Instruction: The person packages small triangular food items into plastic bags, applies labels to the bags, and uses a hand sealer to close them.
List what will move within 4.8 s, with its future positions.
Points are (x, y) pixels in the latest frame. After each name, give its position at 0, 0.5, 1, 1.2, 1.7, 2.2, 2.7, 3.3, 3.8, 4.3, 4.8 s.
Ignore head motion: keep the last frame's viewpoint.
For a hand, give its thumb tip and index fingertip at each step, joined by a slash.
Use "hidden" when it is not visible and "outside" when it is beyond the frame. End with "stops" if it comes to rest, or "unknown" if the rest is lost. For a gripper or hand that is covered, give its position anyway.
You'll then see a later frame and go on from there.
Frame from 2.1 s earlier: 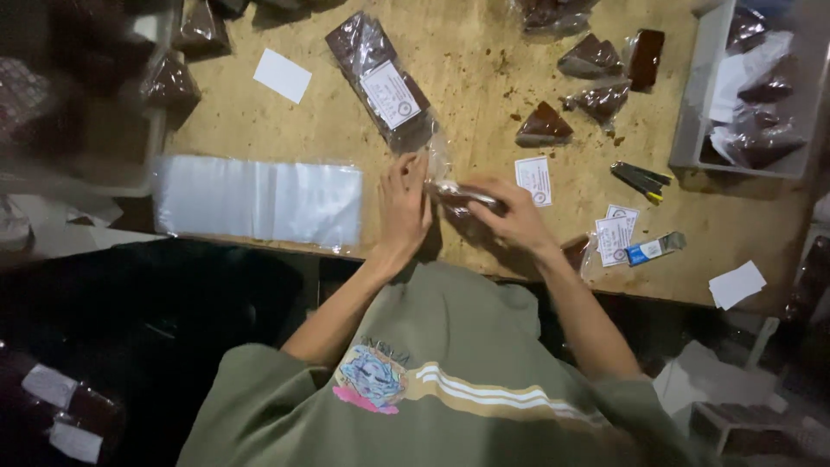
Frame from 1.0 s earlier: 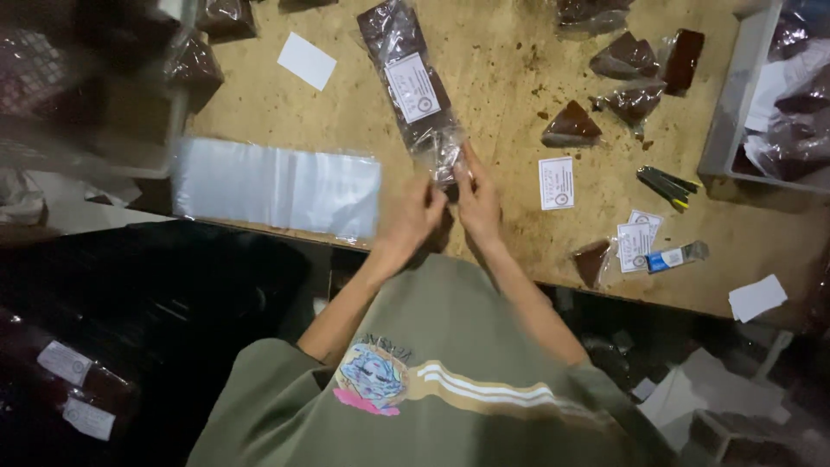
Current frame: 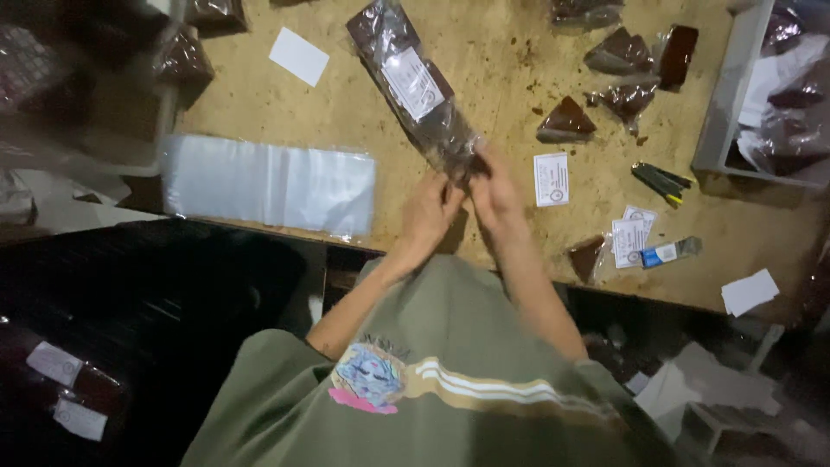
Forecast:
filled plastic bag with label: (412, 86) (416, 88) (411, 102) (448, 121) (504, 155) (512, 153) (519, 158) (508, 106) (500, 109) (493, 111) (513, 107)
pair of wrapped brown wedges: (454, 143) (453, 132) (459, 125) hidden hidden hidden hidden hidden hidden hidden hidden
left hand: (461, 189)/(456, 191) (473, 194)/(468, 186) (476, 187)/(473, 178) (485, 155)/(499, 71) (510, 169)/(517, 128) (517, 160)/(523, 133) (527, 132)/(531, 107) (514, 148)/(506, 145) (494, 155)/(491, 152) (478, 141)/(478, 158) (515, 144)/(517, 134)
right hand: (473, 153)/(471, 134) (445, 148)/(460, 137) (482, 120)/(479, 94) (485, 177)/(480, 120) (568, 139)/(566, 123) (567, 161)/(558, 144) (537, 75)/(573, 80) (520, 109)/(572, 90) (492, 156)/(504, 144) (486, 161)/(491, 133) (526, 145)/(527, 124)

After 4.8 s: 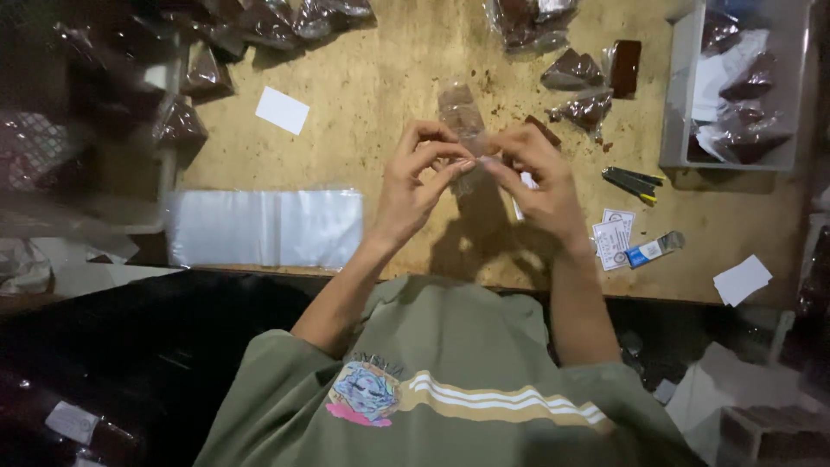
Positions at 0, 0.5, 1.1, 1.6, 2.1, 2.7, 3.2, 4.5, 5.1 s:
filled plastic bag with label: (464, 132) (458, 143) (474, 149) (502, 147) (481, 143) (503, 145) (504, 137) hidden hidden
black and yellow stapler: (632, 183) (625, 193) (539, 119) (566, 100) (561, 114) (577, 118) (599, 184) (601, 193) (601, 193)
left hand: (471, 164)/(471, 155) (450, 114)/(450, 119) (475, 121)/(472, 114) (510, 127)/(503, 112) (516, 141)/(516, 126) (521, 132)/(522, 117) (505, 120)/(507, 109) (267, 91)/(252, 75) (170, 12)/(131, 29)
right hand: (482, 164)/(480, 146) (625, 214)/(642, 209) (486, 121)/(490, 116) (568, 57)/(537, 88) (613, 65)/(554, 108) (651, 70)/(591, 97) (579, 173)/(595, 174) unknown

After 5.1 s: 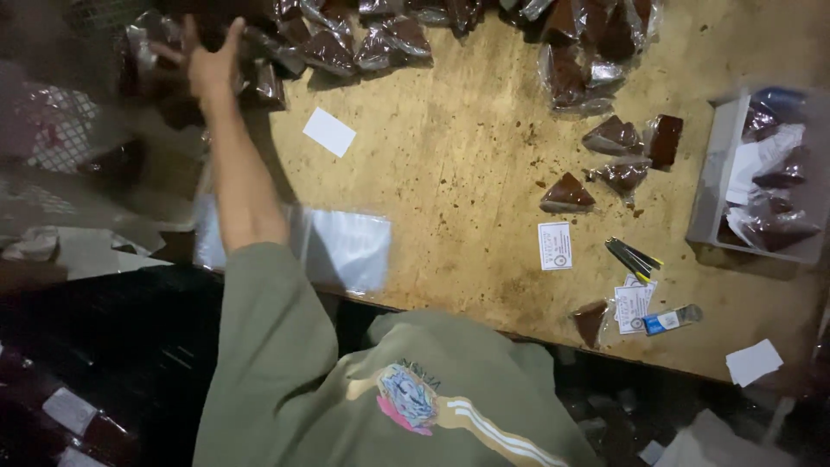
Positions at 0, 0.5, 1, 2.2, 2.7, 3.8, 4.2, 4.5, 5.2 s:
clear plastic bag: hidden hidden hidden (360, 214) (339, 192) (339, 192) (339, 192) (348, 188) (360, 183)
wrapped brown wedge: hidden hidden (436, 117) (436, 117) (450, 114) (472, 180) (487, 182) (491, 191) (489, 202)
pile of wrapped brown wedges: (337, 39) (395, 69) (423, 71) stops
left hand: (238, 19)/(195, 28) (436, 54)/(408, 19) (372, 242)/(357, 226) (384, 209)/(363, 185) (423, 135)/(438, 94) (456, 169)/(462, 153) (444, 181)/(448, 162) (444, 221)/(436, 204) (431, 235)/(427, 230)

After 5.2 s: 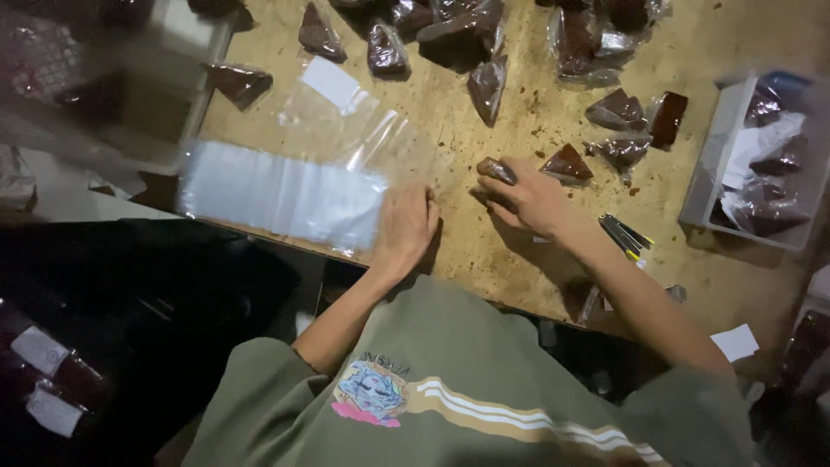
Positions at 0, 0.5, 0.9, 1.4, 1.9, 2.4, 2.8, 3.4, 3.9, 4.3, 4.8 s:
clear plastic bag: (363, 140) (356, 136) (383, 134) (380, 133) (386, 129) (381, 132) (391, 145) (423, 158) stops
wrapped brown wedge: (493, 173) (449, 209) (444, 210) (433, 199) (439, 162) (417, 160) (412, 166) (421, 163) stops
wrapped brown wedge: (488, 88) (488, 88) (488, 88) (488, 88) (488, 88) (488, 88) (488, 88) (514, 119) (509, 182) stops
wrapped brown wedge: hidden hidden hidden hidden hidden hidden hidden hidden (467, 45) (477, 91) (502, 99)
pile of wrapped brown wedges: (437, 29) (437, 29) (437, 29) (437, 29) (437, 29) (437, 29) (437, 29) (437, 29) (419, 23) stops
left hand: (431, 203)/(427, 198) (418, 198)/(424, 190) (417, 209)/(423, 180) (410, 205)/(416, 185) (433, 198)/(427, 200) (442, 209)/(437, 205) (390, 132)/(379, 116) (524, 129)/(514, 113) (461, 68)/(455, 18) (448, 80)/(451, 81) (501, 117)/(495, 74)
right hand: (489, 202)/(482, 179) (446, 216)/(430, 194) (440, 214)/(436, 190) (432, 213)/(428, 194) (431, 179)/(443, 154) (437, 175)/(437, 157) (437, 186)/(432, 180) (518, 171)/(522, 158) (509, 181)/(515, 165) (509, 180)/(515, 175) (515, 182)/(521, 171)

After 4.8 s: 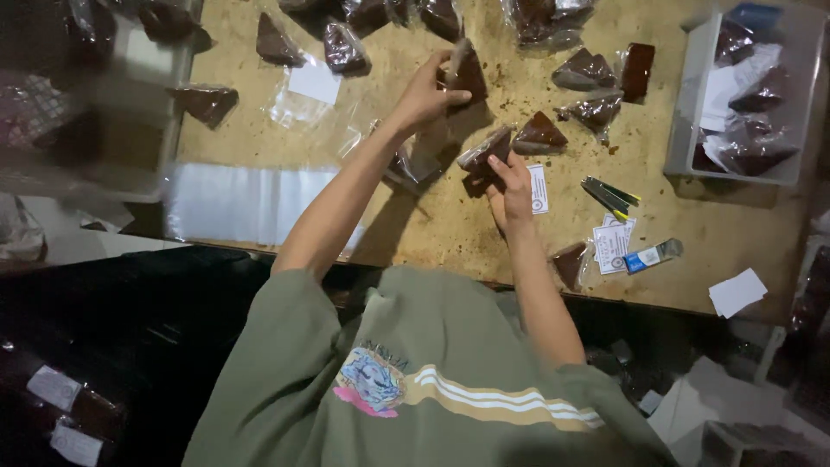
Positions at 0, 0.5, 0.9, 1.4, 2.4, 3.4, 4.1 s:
clear plastic bag: (370, 140) (370, 140) (370, 140) (357, 138) (372, 122) (386, 129) (402, 116)
wrapped brown wedge: (410, 167) (410, 167) (410, 167) (376, 148) (396, 122) (398, 122) (411, 98)
wrapped brown wedge: (485, 158) (533, 148) (483, 140) (476, 187) (414, 143) (390, 154) (401, 136)
wrapped brown wedge: (464, 78) (456, 109) (453, 126) (471, 195) hidden hidden hidden
left hand: (467, 97)/(455, 54) (459, 112)/(454, 99) (462, 136)/(452, 128) (429, 186)/(404, 126) (423, 160)/(417, 106) (375, 183)/(374, 160) (365, 205)/(357, 206)
right hand: (490, 158)/(496, 147) (550, 140)/(535, 104) (500, 142)/(484, 108) (475, 209)/(481, 171) (430, 159)/(440, 175) (403, 170)/(384, 112) (410, 148)/(402, 98)

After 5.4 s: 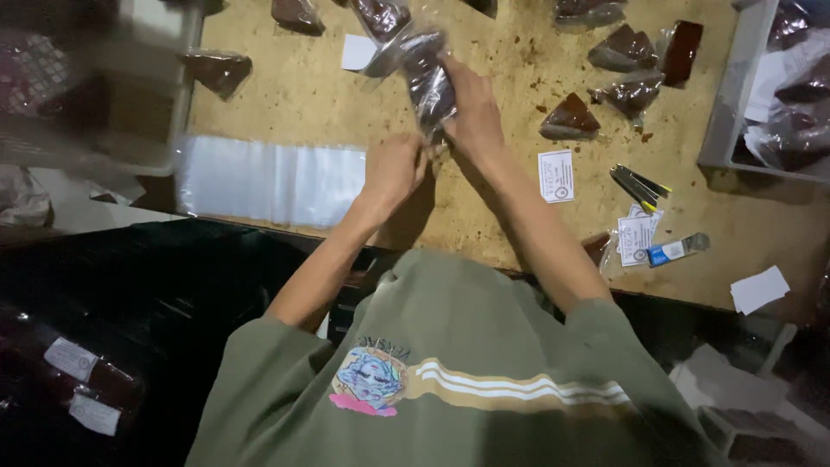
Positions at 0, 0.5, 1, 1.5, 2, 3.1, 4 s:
clear plastic bag: (428, 88) (423, 106) (429, 93) (429, 103) (429, 103) (429, 103) (416, 100)
wrapped brown wedge: (424, 65) (410, 86) (420, 64) (409, 73) stops
wrapped brown wedge: (433, 104) (431, 121) hidden hidden hidden (424, 115) (424, 115)
wrapped brown wedge: (569, 118) (569, 118) (569, 118) (571, 124) (552, 126) (536, 146) (439, 192)
wrapped brown wedge: (480, 6) (480, 6) (480, 6) (480, 6) (495, 29) (507, 136) hidden
printed white label: (556, 175) (556, 175) (556, 175) (556, 175) (552, 194) stops
left hand: (421, 149)/(411, 156) (432, 89)/(409, 65) (444, 76)/(425, 38) (481, 61)/(459, 6) (496, 53)/outside (523, 159)/(515, 96) (420, 163)/(425, 145)
right hand: (434, 115)/(445, 52) (434, 136)/(435, 83) (454, 136)/(449, 140) (580, 143)/(581, 115) (535, 144)/(566, 108) (522, 175)/(534, 118) (429, 196)/(426, 176)

